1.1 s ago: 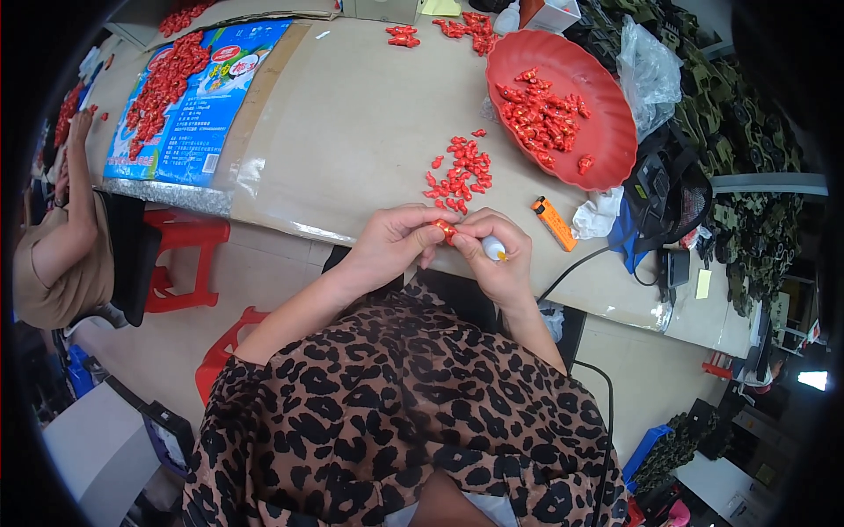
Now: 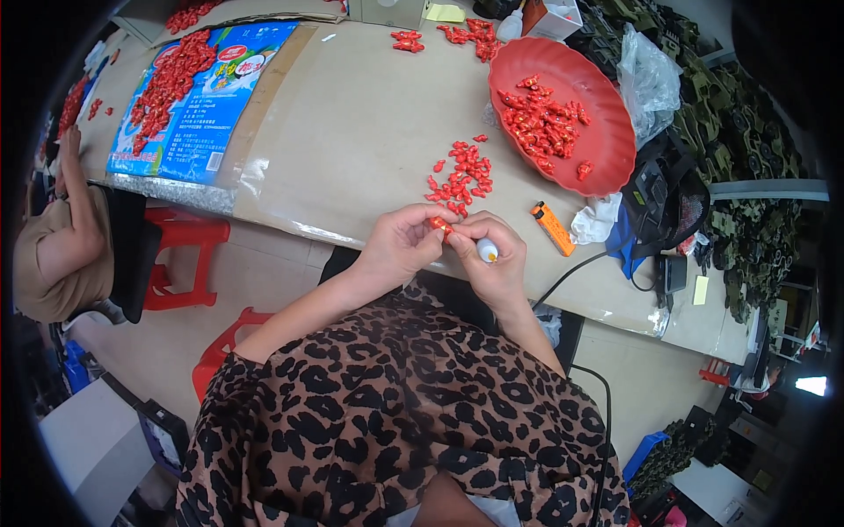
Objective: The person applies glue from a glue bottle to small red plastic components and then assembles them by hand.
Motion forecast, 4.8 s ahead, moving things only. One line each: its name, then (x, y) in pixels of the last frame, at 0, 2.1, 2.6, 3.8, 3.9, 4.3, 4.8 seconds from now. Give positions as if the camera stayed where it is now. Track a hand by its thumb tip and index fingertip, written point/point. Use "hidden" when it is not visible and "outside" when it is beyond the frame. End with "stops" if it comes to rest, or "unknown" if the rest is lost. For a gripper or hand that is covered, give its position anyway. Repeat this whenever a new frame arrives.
white glue bottle with yellow nozzle: (487, 250) (479, 270) (476, 274) (484, 257) (487, 256) (500, 248) (498, 248)
left hand: (446, 236)/(459, 223) (434, 241)/(451, 235) (433, 245)/(451, 236) (440, 242)/(458, 225) (441, 243)/(460, 224) (445, 232)/(462, 221) (442, 216)/(453, 224)
right hand: (451, 240)/(458, 237) (447, 253)/(456, 247) (445, 256)/(454, 250) (453, 243)/(457, 239) unknown

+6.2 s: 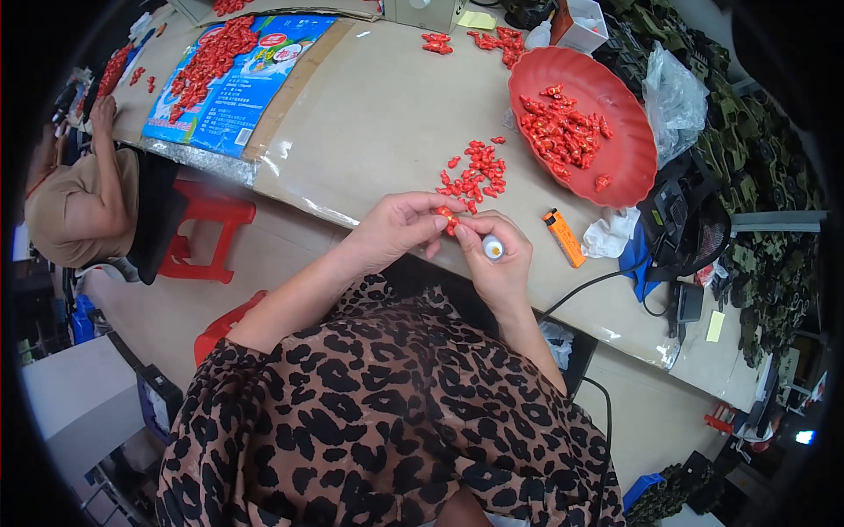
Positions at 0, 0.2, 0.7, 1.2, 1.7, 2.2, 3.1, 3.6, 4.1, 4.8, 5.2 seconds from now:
white glue bottle with yellow nozzle: (492, 246) (491, 248) (495, 247) (499, 248) (520, 250) (518, 254) (513, 254) (520, 249) (514, 242) (491, 218) (514, 205)
red and gold plastic toy figure: (447, 219) (445, 218) (448, 222) (445, 216) (505, 151) (524, 173) (501, 168) stops
left hand: (447, 220)/(464, 211) (448, 223)/(465, 214) (445, 221)/(461, 203) (446, 223)/(461, 196) (507, 170)/(518, 160) (520, 179)/(529, 175) (480, 184)/(482, 163) (510, 189)/(508, 173) (366, 12)/(371, 5) (372, 9)/(364, 4) (420, 122)/(432, 108)
right hand: (459, 231)/(463, 225) (458, 233)/(462, 228) (462, 234)/(467, 224) (466, 236)/(471, 225) (492, 233)/(498, 222) (490, 239)/(493, 234) (483, 239)/(487, 234) (491, 234)/(496, 227) (488, 232)/(497, 217) (493, 224)/(500, 202) (512, 211)/(524, 192)

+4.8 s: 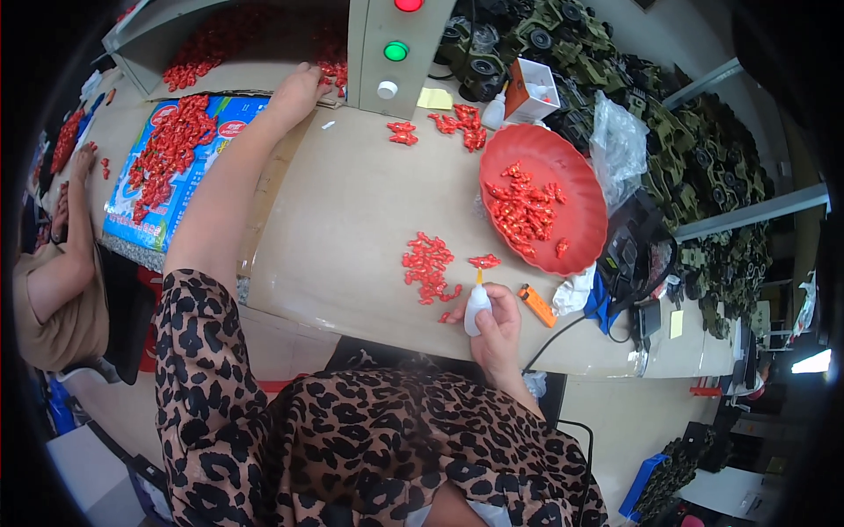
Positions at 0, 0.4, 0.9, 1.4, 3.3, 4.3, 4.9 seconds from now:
white glue bottle with yellow nozzle: (477, 308) (494, 292) (492, 299) (486, 316) (482, 317) (484, 318) (492, 301)
red and gold plastic toy body: hidden (402, 222) (422, 285) (418, 289) hidden (418, 289) (416, 299)
left hand: (329, 88)/(320, 81) (406, 231)/(413, 213) (432, 298)/(427, 278) (429, 297)/(421, 282) unknown
right hand: (481, 314)/(482, 291) (494, 299)/(500, 277) (486, 304)/(494, 285) (470, 322)/(490, 304) (467, 321)/(488, 305) (468, 320)/(490, 305) (498, 303)/(495, 290)

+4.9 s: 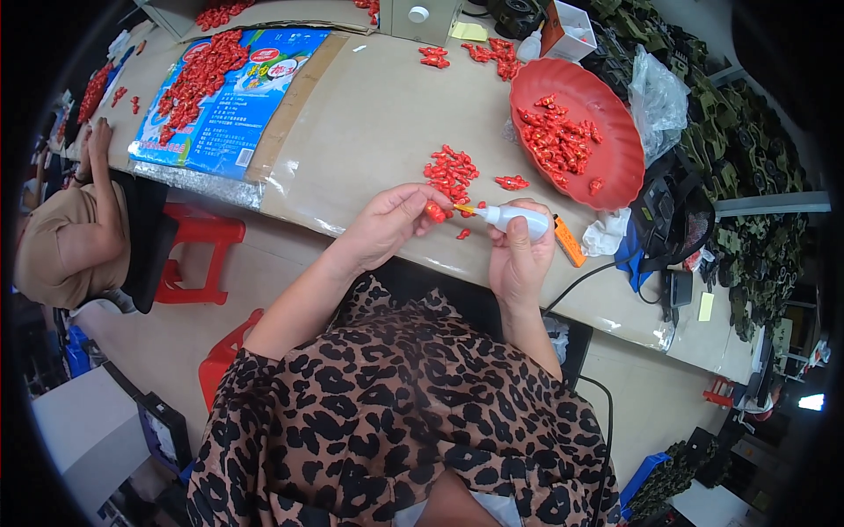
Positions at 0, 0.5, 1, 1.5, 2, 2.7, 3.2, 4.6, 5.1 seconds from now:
white glue bottle with yellow nozzle: (516, 220) (505, 229) (502, 232) (503, 233) (503, 231) (509, 230) (506, 231) (502, 236) (516, 230)
left hand: (427, 197)/(447, 203) (424, 197)/(435, 208) (422, 197)/(434, 208) (422, 196)/(436, 205) (424, 196)/(435, 204) (428, 205)/(435, 188) (428, 207)/(434, 189) (431, 212)/(433, 187) (420, 203)/(428, 183)
right hand: (521, 221)/(520, 210) (497, 230)/(508, 218) (494, 233)/(505, 221) (496, 232)/(507, 220) (497, 231)/(507, 220) (507, 225)/(513, 220) (500, 230)/(510, 222) (490, 232)/(510, 223) (496, 240)/(520, 214)

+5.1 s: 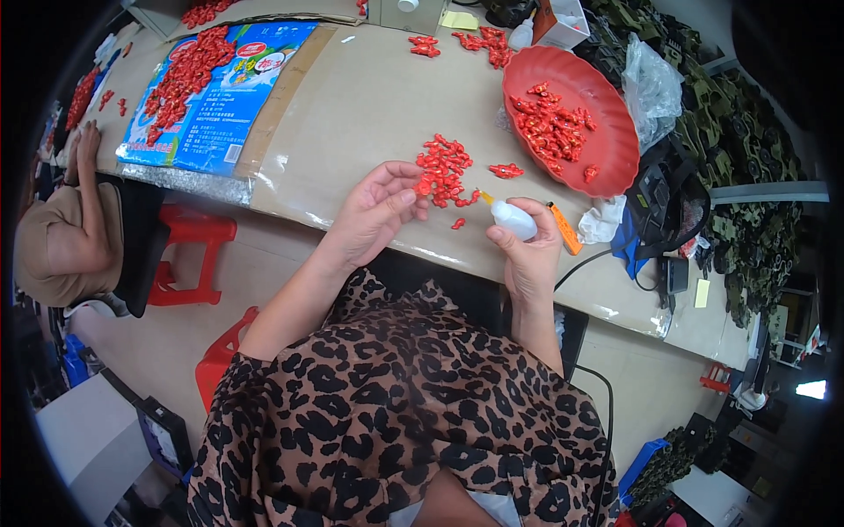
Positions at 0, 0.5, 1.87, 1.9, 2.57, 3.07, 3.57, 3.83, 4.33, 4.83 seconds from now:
white glue bottle with yellow nozzle: (512, 219) (477, 236) (509, 239) (509, 239) (507, 244) (501, 247) (497, 249) (496, 250) (495, 252) hidden
red and gold plastic toy body: (423, 187) (413, 182) (456, 231) (456, 231) (457, 227) (453, 228) stops
left hand: (413, 194)/(421, 173) (397, 187)/(407, 175) (445, 215)/(462, 223) (445, 215)/(463, 223) (453, 227)/(474, 215) (452, 229)/(473, 222) stops
right hand: (492, 230)/(515, 203) (461, 234)/(474, 218) (477, 230)/(478, 233) (477, 230)/(478, 233) (474, 233)/(472, 231) (468, 235)/(467, 233) (464, 237)/(464, 236) unknown

